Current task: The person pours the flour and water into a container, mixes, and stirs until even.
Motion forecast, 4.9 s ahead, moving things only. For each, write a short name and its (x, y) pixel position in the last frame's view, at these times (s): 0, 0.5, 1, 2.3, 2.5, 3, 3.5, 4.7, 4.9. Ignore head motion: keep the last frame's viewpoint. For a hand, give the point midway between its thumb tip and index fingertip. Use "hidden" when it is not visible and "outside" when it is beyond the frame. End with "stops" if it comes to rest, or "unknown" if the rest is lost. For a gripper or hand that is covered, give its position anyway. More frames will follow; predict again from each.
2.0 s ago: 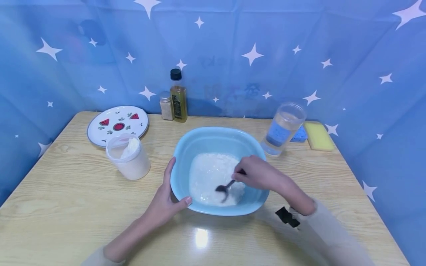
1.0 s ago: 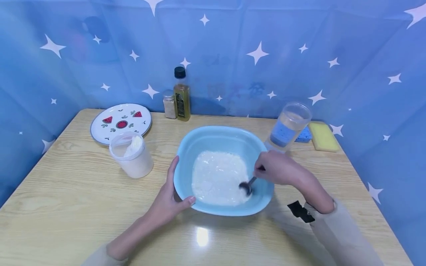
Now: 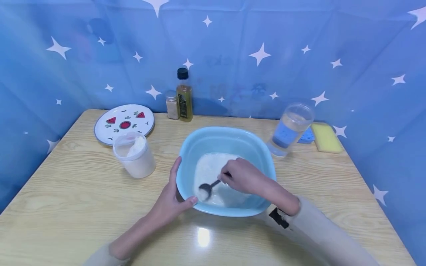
dark metal spoon: (213, 185) (245, 171) (233, 157) (236, 188) (235, 182) (217, 182) (222, 181) (212, 171) (210, 176)
right hand: (229, 179) (256, 170) (246, 156) (249, 184) (249, 176) (236, 178) (240, 175) (229, 168) (227, 172)

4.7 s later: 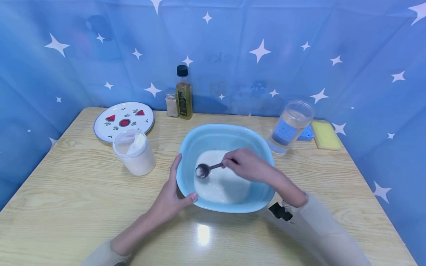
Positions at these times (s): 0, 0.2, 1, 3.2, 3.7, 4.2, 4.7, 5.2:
dark metal spoon: (212, 168) (210, 173) (235, 181) (233, 159) (223, 163) (240, 164) (227, 190) (241, 152)
right hand: (229, 165) (227, 170) (252, 171) (251, 162) (242, 165) (256, 164) (250, 184) (255, 153)

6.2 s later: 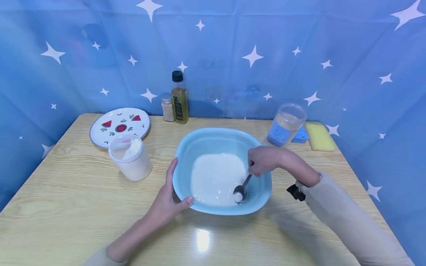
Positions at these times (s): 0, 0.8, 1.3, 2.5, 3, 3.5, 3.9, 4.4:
dark metal spoon: (244, 185) (231, 163) (238, 162) (230, 162) (239, 174) (233, 151) stops
right hand: (261, 173) (250, 161) (255, 162) (247, 164) (258, 170) (250, 151) stops

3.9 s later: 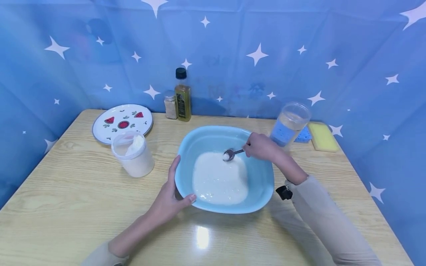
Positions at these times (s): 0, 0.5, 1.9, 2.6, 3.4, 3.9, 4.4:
dark metal spoon: (235, 153) (235, 153) (237, 168) (228, 157) (221, 180) (218, 173) (229, 168)
right hand: (251, 152) (252, 152) (253, 162) (244, 159) (240, 174) (238, 170) (246, 171)

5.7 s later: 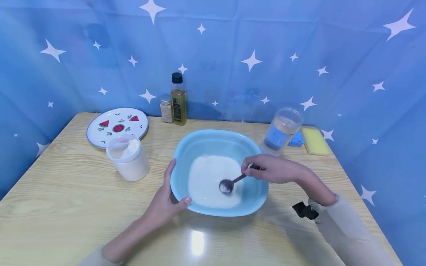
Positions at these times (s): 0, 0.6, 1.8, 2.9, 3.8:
dark metal spoon: (234, 181) (227, 186) (225, 183) (225, 177) (219, 191)
right hand: (251, 174) (242, 170) (242, 172) (241, 169) (238, 180)

